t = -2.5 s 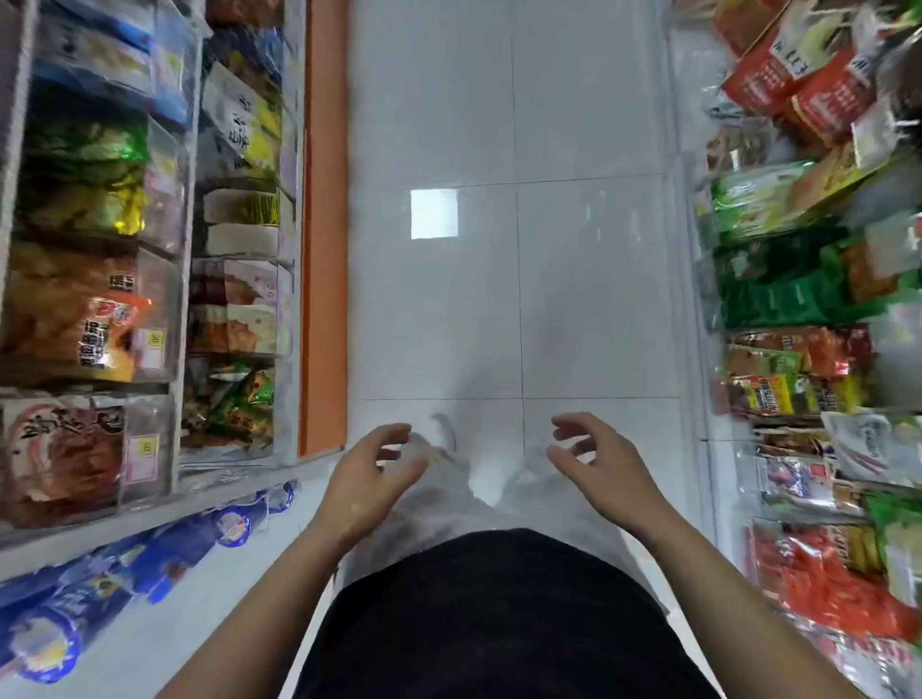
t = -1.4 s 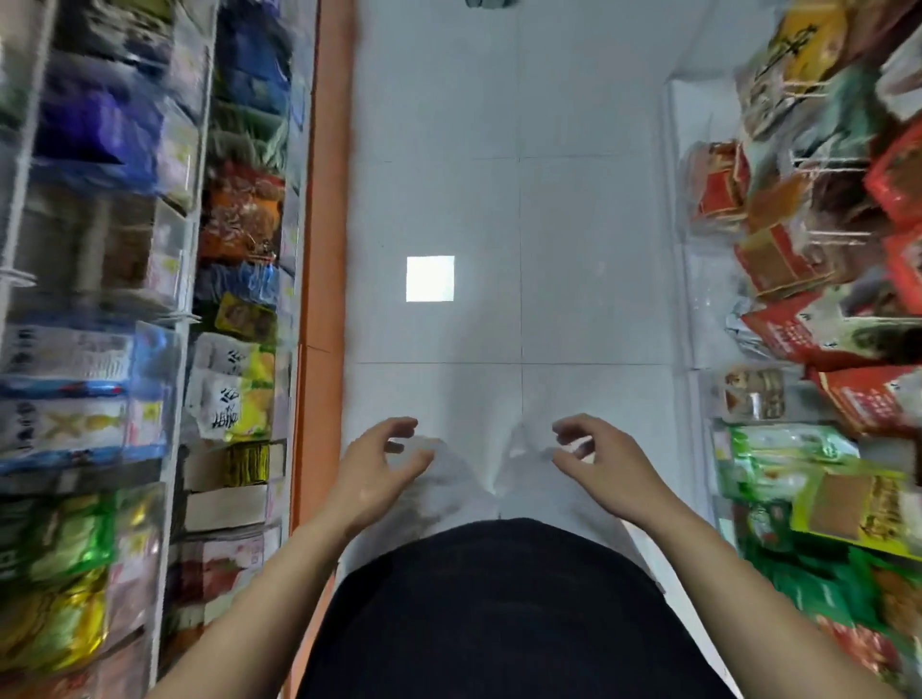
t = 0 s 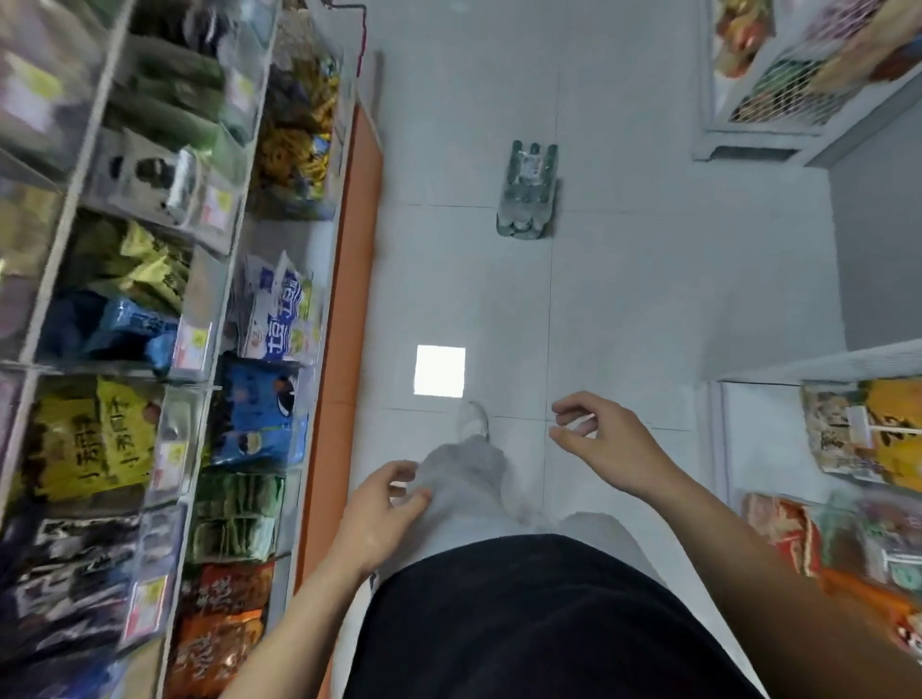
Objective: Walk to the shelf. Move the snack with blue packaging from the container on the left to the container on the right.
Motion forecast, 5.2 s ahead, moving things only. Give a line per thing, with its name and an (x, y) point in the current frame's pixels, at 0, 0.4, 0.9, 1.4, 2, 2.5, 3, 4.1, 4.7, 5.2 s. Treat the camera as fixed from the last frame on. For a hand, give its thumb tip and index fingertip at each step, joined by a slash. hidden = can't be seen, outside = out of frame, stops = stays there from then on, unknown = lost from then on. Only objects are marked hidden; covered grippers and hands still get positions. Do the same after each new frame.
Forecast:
blue and green snack packet: hidden hidden hidden hidden hidden hidden (313, 146) (289, 160) (304, 178) (298, 157)
blue and green snack packet: hidden hidden hidden hidden hidden hidden hidden (290, 123) (315, 154) (302, 141)
left hand: (427, 490)/(420, 466) (488, 213)/(480, 209) (464, 89)/(456, 93) outside outside (314, 126)/(305, 133) (315, 137)/(308, 139) (295, 154)/(291, 157) (309, 170)/(298, 172) (289, 151)/(287, 148)
right hand: (552, 432)/(551, 413) (595, 275)/(595, 265) (552, 24)/(550, 19) outside outside (315, 107)/(299, 106) (319, 113)/(309, 118) (295, 126)/(273, 121) (319, 158)/(307, 164) (299, 137)/(291, 137)

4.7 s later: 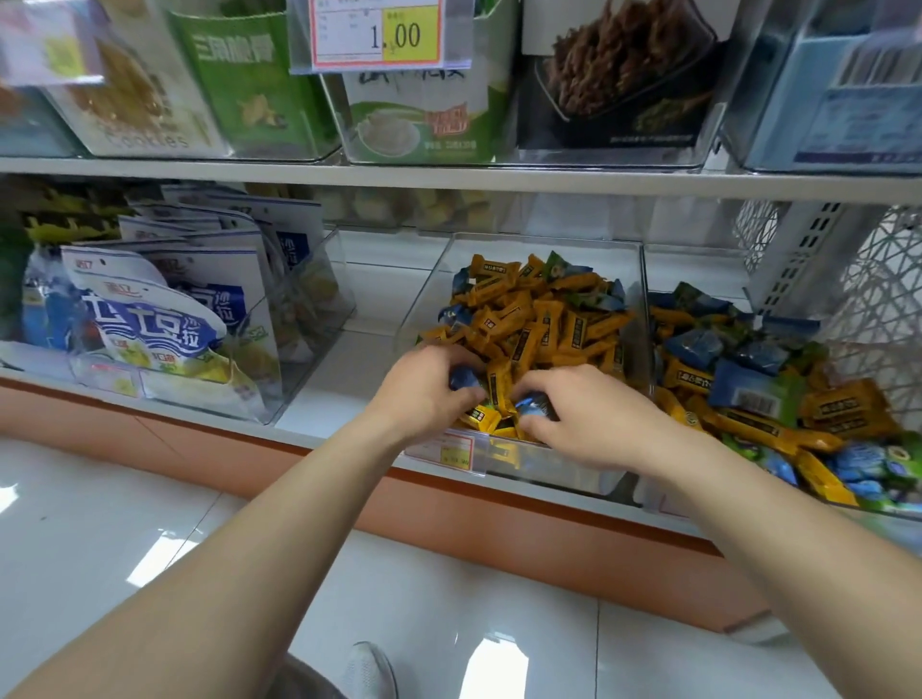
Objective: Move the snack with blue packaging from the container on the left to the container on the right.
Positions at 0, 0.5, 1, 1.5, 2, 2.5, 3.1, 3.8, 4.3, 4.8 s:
blue and green snack packet: (464, 378) (455, 338) (357, 328) (319, 339) (339, 340) (490, 331) (718, 363) hidden hidden hidden
blue and green snack packet: (534, 406) (510, 351) (377, 336) (339, 346) (354, 357) (516, 346) (747, 389) hidden hidden hidden
blue and green snack packet: (422, 396) (422, 396) (422, 396) (414, 387) (435, 313) (601, 308) (780, 339) hidden hidden hidden
blue and green snack packet: hidden hidden hidden hidden hidden hidden (426, 401) (444, 400) (456, 399) (451, 404)
left hand: (484, 389)/(483, 366) (462, 314)/(472, 309) (380, 329)/(372, 301) (342, 343)/(332, 315) (359, 343)/(350, 318) (518, 341)/(498, 301) (736, 400)/(717, 315) (471, 408)/(449, 381) (451, 403)/(460, 372) (469, 417)/(480, 390)
right hand: (515, 413)/(506, 386) (514, 339)/(504, 317) (464, 321)/(452, 305) (410, 411)/(413, 345) (403, 335)/(434, 295) (569, 320)/(603, 295) (757, 345)/(805, 285) (509, 406)/(503, 371) (531, 417)/(524, 401) (519, 430)/(512, 406)

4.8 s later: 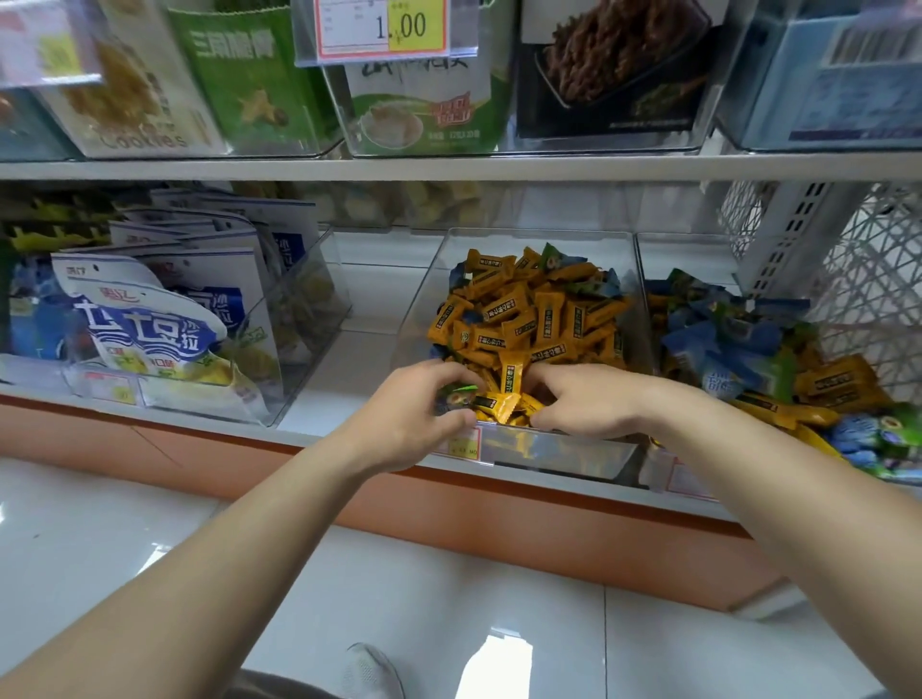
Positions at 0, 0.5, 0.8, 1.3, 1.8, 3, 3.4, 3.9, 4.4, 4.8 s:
blue and green snack packet: (458, 395) (456, 371) (467, 365) (456, 359) (445, 352) (462, 324) (456, 321) (491, 311) (739, 330) hidden
blue and green snack packet: hidden (530, 417) (530, 417) (518, 412) (528, 357) (482, 321) (476, 318) (512, 308) (746, 321) hidden
blue and green snack packet: (562, 261) (562, 261) (562, 261) (562, 261) (562, 261) (543, 243) (559, 261) (618, 260) (781, 290) hidden
left hand: (476, 408)/(485, 381) (472, 367)/(477, 343) (483, 364)/(499, 358) (477, 391)/(473, 368) (455, 350)/(456, 305) (495, 326)/(483, 297) (490, 324)/(479, 297) (530, 306)/(515, 287) (748, 320)/(727, 274) (560, 316)/(553, 286)
right hand: (525, 418)/(516, 395) (526, 363)/(513, 333) (557, 332)/(542, 303) (522, 406)/(493, 373) (525, 349)/(538, 342) (544, 239)/(540, 245) (547, 276)/(545, 267) (609, 242)/(609, 224) (783, 273)/(776, 243) (706, 277)/(709, 256)

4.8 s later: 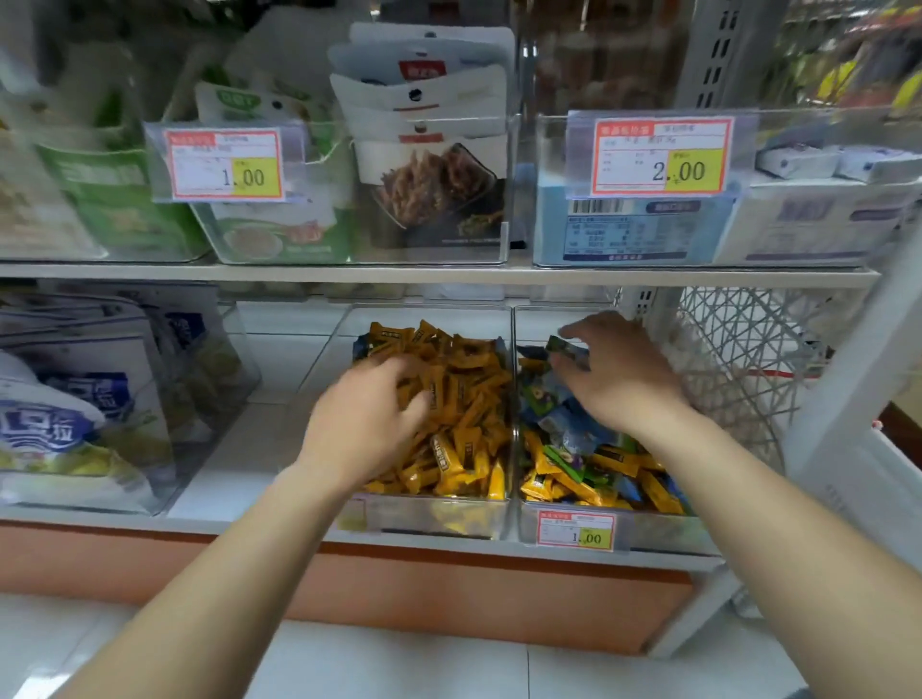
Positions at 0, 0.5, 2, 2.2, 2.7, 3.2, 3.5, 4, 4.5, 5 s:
blue and green snack packet: hidden hidden (245, 392) (251, 395) (256, 397) (266, 371) (376, 364) (526, 398) hidden hidden
blue and green snack packet: hidden hidden (328, 432) (328, 413) (348, 408) (340, 356) (428, 365) (561, 368) hidden hidden
left hand: (430, 390)/(426, 363) (292, 422)/(296, 385) (256, 392)/(247, 380) (262, 393)/(254, 380) (267, 395)/(259, 379) (281, 368)/(274, 358) (383, 363)/(376, 351) (516, 411)/(509, 381) (419, 441)/(401, 385) (405, 438)/(395, 422)
right hand: (551, 350)/(558, 330) (323, 413)/(332, 374) (337, 425)/(325, 419) (334, 398)/(330, 400) (339, 393)/(342, 391) (347, 330)/(346, 331) (437, 342)/(416, 333) (518, 367)/(533, 354) (522, 348)/(557, 314) (461, 394)/(468, 388)

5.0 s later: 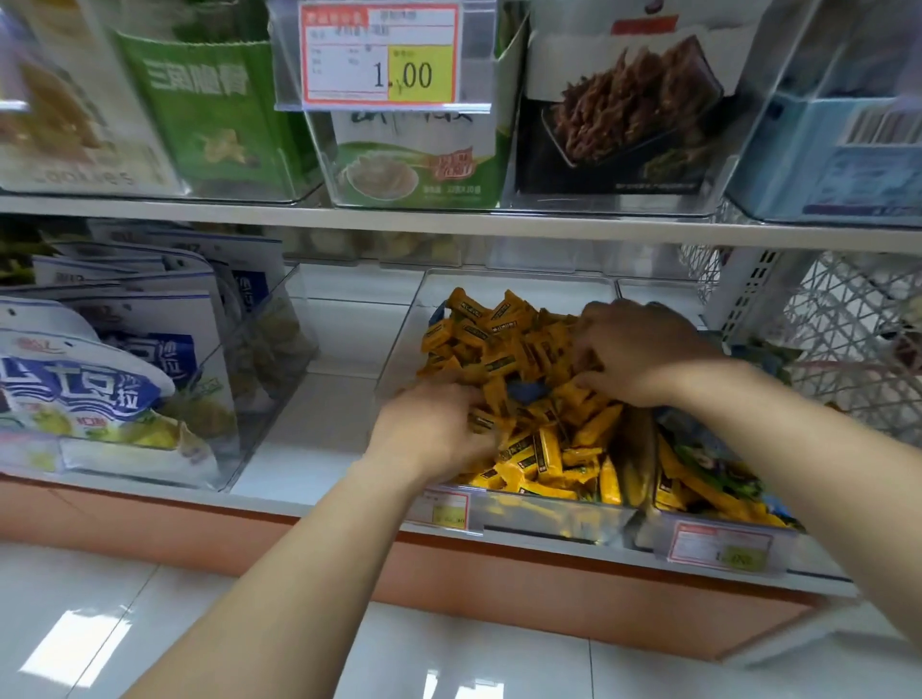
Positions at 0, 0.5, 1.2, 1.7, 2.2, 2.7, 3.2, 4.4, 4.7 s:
blue and green snack packet: (527, 391) (518, 389) (393, 341) (396, 351) (404, 358) (417, 354) (459, 371) (504, 390) (609, 419)
blue and green snack packet: hidden hidden hidden hidden (505, 377) (510, 368) (475, 339) (504, 353) (600, 372)
left hand: (506, 425)/(488, 404) (501, 422)/(487, 364) (401, 340)/(392, 321) (402, 352)/(395, 333) (413, 355)/(404, 335) (429, 354)/(417, 334) (458, 333)/(457, 328) (518, 367)/(508, 332) (615, 393)/(616, 353)
right hand: (569, 377)/(575, 371) (516, 406)/(502, 393) (464, 384)/(456, 349) (489, 388)/(486, 391) (514, 425)/(497, 412) (520, 371)/(519, 368) (483, 342)/(491, 336) (570, 355)/(555, 334) (625, 367)/(589, 354)

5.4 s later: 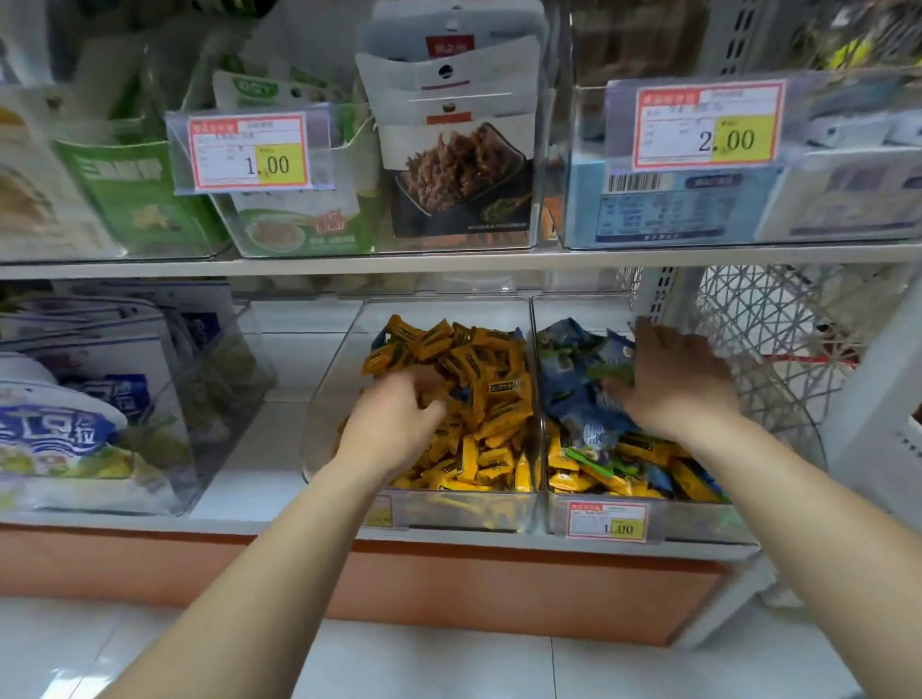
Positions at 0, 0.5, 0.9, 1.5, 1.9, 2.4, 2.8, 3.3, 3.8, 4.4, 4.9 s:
blue and green snack packet: (461, 392) (469, 385) (475, 379) (468, 372) (525, 374) hidden hidden hidden hidden hidden hidden
blue and green snack packet: hidden hidden hidden hidden hidden (379, 347) (379, 347) (379, 347) (375, 356) (369, 358) (304, 374)
left hand: (442, 393)/(440, 376) (478, 381)/(475, 383) (461, 387)/(460, 385) (451, 369)/(451, 364) (492, 376)/(490, 367) (379, 385)/(385, 371) (330, 407)/(328, 379) (330, 409)/(331, 380) (329, 408)/(331, 379) (349, 356)/(337, 325) (324, 375)/(306, 350)
right hand: (605, 376)/(639, 324) (483, 429)/(472, 401) (483, 438)/(483, 423) (469, 368)/(477, 309) (525, 354)/(526, 325) (573, 385)/(575, 347) (395, 361)/(392, 339) (346, 406)/(357, 411) (371, 364)/(366, 350) (391, 372)/(382, 336) (416, 354)/(408, 343)

